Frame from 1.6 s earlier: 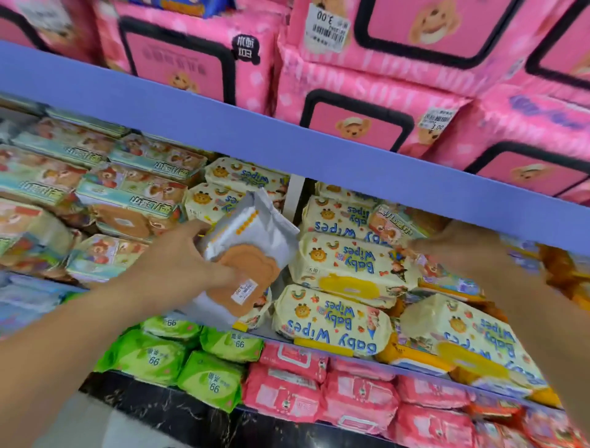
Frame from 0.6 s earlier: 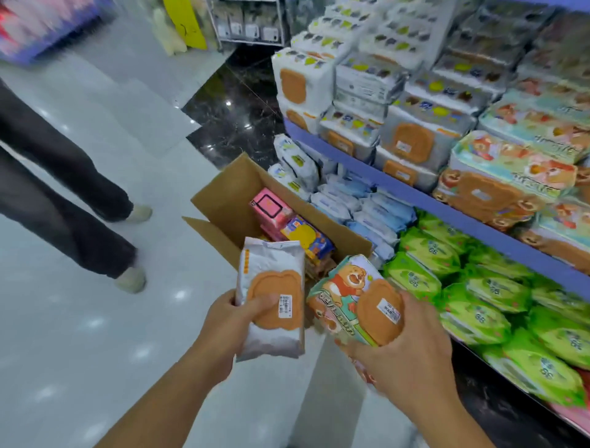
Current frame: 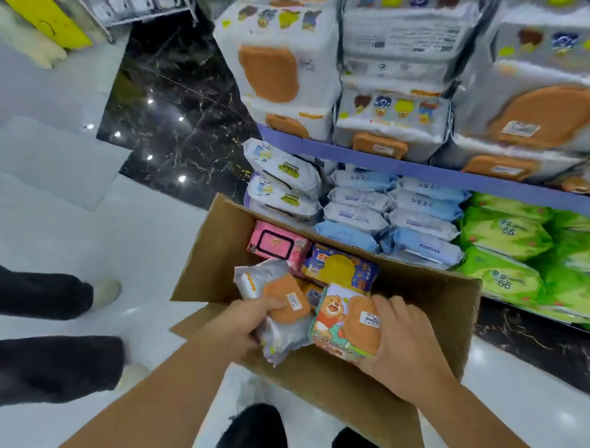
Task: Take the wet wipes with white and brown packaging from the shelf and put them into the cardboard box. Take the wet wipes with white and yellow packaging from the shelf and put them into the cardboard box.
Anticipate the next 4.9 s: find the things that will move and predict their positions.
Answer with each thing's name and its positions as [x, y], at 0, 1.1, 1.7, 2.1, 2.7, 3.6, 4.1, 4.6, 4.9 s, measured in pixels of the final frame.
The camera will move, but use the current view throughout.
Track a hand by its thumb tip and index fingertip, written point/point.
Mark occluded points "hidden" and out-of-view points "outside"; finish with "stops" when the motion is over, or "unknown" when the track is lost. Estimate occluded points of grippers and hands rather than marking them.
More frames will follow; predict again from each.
silver-white wipes pack with brown lid: [276, 308] [277, 283] [274, 280] [261, 296] hidden hidden hidden hidden hidden
cartoon bear wipes pack with brown lid: [347, 322] [332, 314] [322, 304] stops
left hand: [287, 309]/[281, 310] [275, 281]/[280, 277] [295, 276]/[296, 283] [308, 235]/[316, 253] unknown
right hand: [342, 357]/[367, 294] [304, 317]/[336, 308] [333, 291]/[328, 296] [383, 302]/[367, 302] unknown

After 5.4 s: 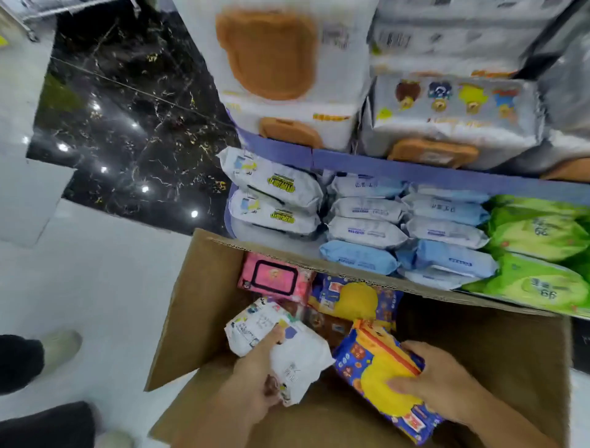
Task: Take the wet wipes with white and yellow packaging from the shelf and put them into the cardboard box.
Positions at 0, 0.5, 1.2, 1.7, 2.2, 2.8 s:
small white wipes pack with family picture: [278, 349] [271, 318] [276, 318] [279, 353] [279, 353] hidden
blue wipes pack with yellow lid: [387, 381] [332, 340] [340, 337] [349, 360] [349, 360] hidden
left hand: [288, 326]/[287, 343] [281, 304]/[279, 311] [275, 314]/[271, 321] [314, 315]/[317, 339] unknown
right hand: [386, 394]/[394, 355] [333, 338]/[362, 329] [355, 339]/[356, 349] [418, 349]/[398, 363] unknown

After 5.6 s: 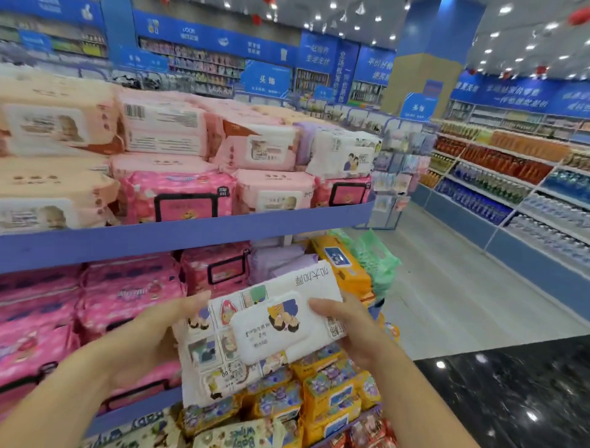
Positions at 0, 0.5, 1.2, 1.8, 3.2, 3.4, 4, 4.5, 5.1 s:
large white wipes pack with family picture: [261, 331] [324, 288] [281, 314] hidden hidden hidden hidden hidden hidden
orange wipes pack with blue label: [342, 264] [347, 262] [359, 281] outside hidden hidden hidden hidden outside
left hand: [217, 303]/[218, 313] [326, 293]/[306, 286] [284, 311]/[261, 308] unknown
right hand: [307, 307]/[300, 296] [341, 253]/[348, 257] [353, 287]/[353, 281] outside unknown

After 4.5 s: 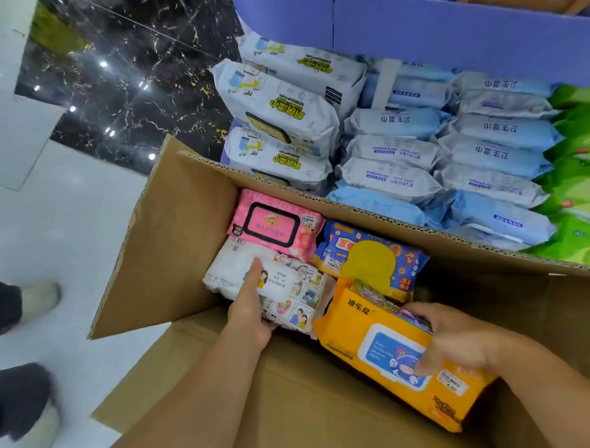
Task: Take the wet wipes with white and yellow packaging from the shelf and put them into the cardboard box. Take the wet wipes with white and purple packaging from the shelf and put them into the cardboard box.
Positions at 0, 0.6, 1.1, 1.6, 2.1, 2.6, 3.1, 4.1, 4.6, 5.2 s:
large white wipes pack with family picture: [268, 285] [268, 281] [267, 280] [283, 281] stops
orange wipes pack with blue label: [404, 355] [448, 351] [411, 317] [420, 331] [420, 331] hidden hidden hidden hidden hidden
left hand: [265, 256]/[271, 271] [260, 254]/[268, 268] [265, 263]/[273, 279] [352, 260]/[331, 276] unknown
right hand: [425, 385]/[400, 328] [423, 332]/[463, 319] [407, 321]/[424, 314] [491, 308]/[472, 321] unknown

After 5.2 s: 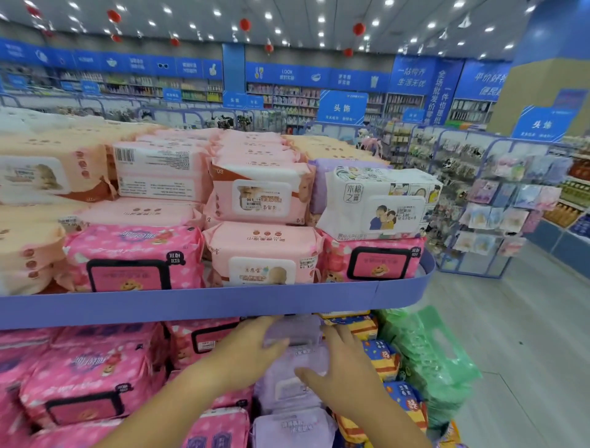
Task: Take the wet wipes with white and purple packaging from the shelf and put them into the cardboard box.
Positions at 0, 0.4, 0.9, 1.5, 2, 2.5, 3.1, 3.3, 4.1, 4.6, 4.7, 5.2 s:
large white wipes pack with family picture: [379, 203] [379, 203] [376, 205] [271, 179] [157, 210] hidden hidden hidden hidden hidden outside outside
purple wipes pack with white lid: [324, 183] [324, 183] [324, 183] [355, 190] [343, 191] [156, 375] hidden hidden hidden outside outside outside
left hand: [289, 338]/[293, 308] [331, 260]/[327, 239] [386, 234]/[356, 203] [286, 188]/[259, 171] [131, 217]/[128, 180] unknown
right hand: [300, 361]/[314, 330] [369, 262]/[369, 247] [394, 233]/[402, 168] [367, 160]/[366, 144] [353, 201]/[374, 174] outside unknown

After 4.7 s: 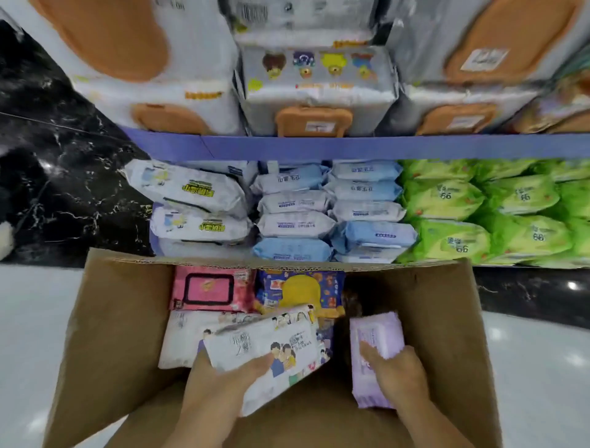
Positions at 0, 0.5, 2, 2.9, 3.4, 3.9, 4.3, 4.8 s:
large white wipes pack with family picture: [267, 357] [212, 344] [394, 386] [380, 334] [368, 372] [351, 369] [319, 345] [312, 341]
purple wipes pack with white lid: [378, 359] [308, 356] [367, 320] [367, 320] [367, 320] [367, 320] [367, 320] [353, 314]
left hand: [279, 363]/[247, 341] [217, 363]/[212, 327] [350, 333]/[356, 345] [267, 365]/[296, 335] [283, 375]/[300, 331] [283, 366]/[306, 329] [286, 385]/[300, 351] [297, 349]/[327, 338]
right hand: [362, 346]/[384, 358] [304, 365]/[314, 330] [389, 368]/[412, 389] [391, 337]/[381, 349] [370, 352]/[379, 375] [357, 360]/[358, 359] [340, 340]/[338, 332] [349, 336]/[345, 303]

